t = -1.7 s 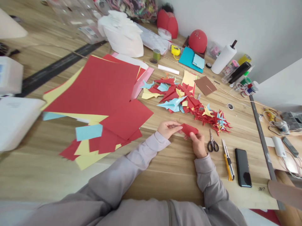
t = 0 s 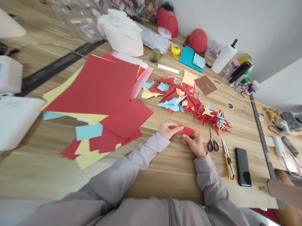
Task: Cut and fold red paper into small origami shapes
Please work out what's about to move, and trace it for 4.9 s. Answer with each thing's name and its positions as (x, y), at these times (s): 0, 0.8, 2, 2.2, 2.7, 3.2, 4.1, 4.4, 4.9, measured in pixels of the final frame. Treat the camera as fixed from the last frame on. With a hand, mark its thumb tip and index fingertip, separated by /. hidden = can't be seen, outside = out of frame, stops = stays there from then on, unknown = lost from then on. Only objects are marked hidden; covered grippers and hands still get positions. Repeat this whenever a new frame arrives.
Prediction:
left hand: (186, 128)/(182, 129) (184, 126)/(182, 127) (182, 125)/(182, 124) (183, 128)/(184, 120) (183, 128)/(181, 125) (180, 128)/(179, 129) (182, 126)/(182, 121) (181, 124)/(183, 119) (185, 120)/(187, 116)
right hand: (183, 135)/(182, 135) (183, 135)/(182, 135) (183, 134)/(183, 135) (185, 132)/(185, 132) (197, 130)/(186, 135) (185, 135)/(183, 130) (186, 131)/(183, 132) (186, 129)/(186, 125) (189, 124)/(188, 119)

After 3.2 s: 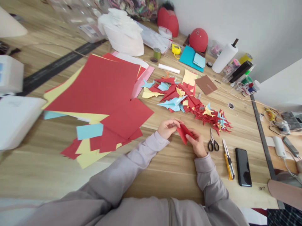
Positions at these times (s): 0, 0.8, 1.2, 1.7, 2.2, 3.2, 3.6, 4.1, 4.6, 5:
small red origami paper: (184, 132) (184, 131) (183, 131) (184, 127) (184, 128) (181, 128) stops
left hand: (181, 128)/(180, 128) (183, 126)/(182, 120) (182, 123)/(184, 119) (185, 120)/(187, 116) (184, 121)/(186, 116) (184, 119)/(185, 115) (184, 117)/(184, 114) (187, 119)/(185, 113) stops
right hand: (185, 135)/(184, 130) (187, 131)/(184, 132) (187, 129)/(186, 124) (189, 124)/(188, 119) (189, 124)/(189, 118) (187, 126)/(183, 123) (186, 126)/(182, 122) (190, 122)/(186, 121) (186, 123)/(183, 122) (187, 123)/(184, 124)

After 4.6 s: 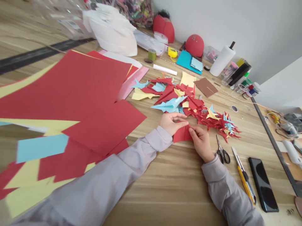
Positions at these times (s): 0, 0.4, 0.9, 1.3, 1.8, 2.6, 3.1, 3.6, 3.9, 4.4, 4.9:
small red origami paper: (183, 134) (182, 134) (183, 134) (183, 136) (183, 137) (183, 134) (183, 132) (184, 131) (184, 131) (187, 129) (187, 134)
left hand: (190, 123)/(187, 117) (190, 124)/(187, 119) (190, 125)/(188, 119) (190, 127)/(189, 121) (190, 129)/(190, 122) (191, 125)/(189, 118) (190, 122)/(187, 115) (190, 126)/(189, 119) (190, 125)/(189, 115) (189, 125)/(188, 115) (190, 131)/(192, 120)
right hand: (189, 129)/(185, 128) (189, 128)/(186, 130) (190, 128)/(186, 130) (189, 129)/(187, 131) (190, 130)/(189, 133) (190, 128)/(190, 133) (193, 127)/(191, 132) (192, 127)/(192, 132) (194, 126)/(196, 134) (198, 125)/(199, 134) (191, 128)/(190, 130)

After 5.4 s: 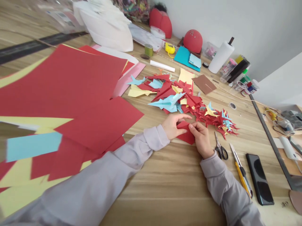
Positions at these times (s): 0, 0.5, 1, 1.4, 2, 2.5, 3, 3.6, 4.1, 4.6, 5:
left hand: (188, 131)/(193, 119) (190, 132)/(193, 119) (188, 133)/(193, 120) (190, 130)/(191, 118) (187, 122)/(186, 118) (190, 122)/(188, 123) (193, 126)/(190, 124) (191, 120)/(191, 124) (189, 122)/(189, 121) stops
right hand: (189, 125)/(189, 130) (189, 124)/(191, 131) (189, 124)/(191, 133) (190, 125)/(190, 129) (190, 125)/(191, 127) (189, 125)/(189, 126) (190, 125)/(189, 124) (190, 125)/(191, 125) (191, 125)/(191, 124) (190, 125)/(191, 125) (186, 126)/(187, 128)

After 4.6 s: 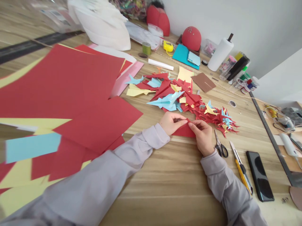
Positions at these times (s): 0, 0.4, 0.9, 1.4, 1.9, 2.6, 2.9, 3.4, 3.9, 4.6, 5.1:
small red origami paper: (184, 130) (183, 130) (182, 131) (182, 131) (182, 131) (182, 132) (181, 133) (184, 131) (188, 128) (189, 126) (187, 129)
right hand: (189, 124)/(190, 124) (186, 125)/(187, 126) (185, 125)/(187, 131) (185, 126)/(187, 132) (185, 127)/(185, 131) (184, 129)/(185, 132) (184, 129)/(184, 132) (187, 126)/(187, 129) (191, 124)/(190, 126) (193, 122)/(192, 123) (190, 123)/(190, 125)

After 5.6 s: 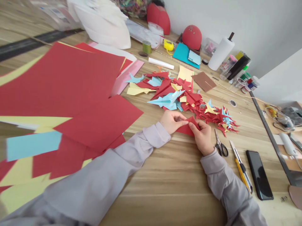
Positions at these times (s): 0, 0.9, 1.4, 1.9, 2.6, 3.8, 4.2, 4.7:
small red origami paper: (186, 127) (188, 127) (186, 128) (184, 130) (186, 130) (186, 139) stops
left hand: (189, 122)/(187, 121) (190, 121)/(188, 118) (188, 125)/(189, 117) (189, 124)/(189, 117) (188, 124)/(188, 116) (190, 134)/(191, 122) stops
right hand: (190, 123)/(189, 126) (192, 122)/(191, 124) (189, 123)/(189, 127) (186, 125)/(186, 128) (195, 120)/(190, 127) (186, 124)/(190, 133) stops

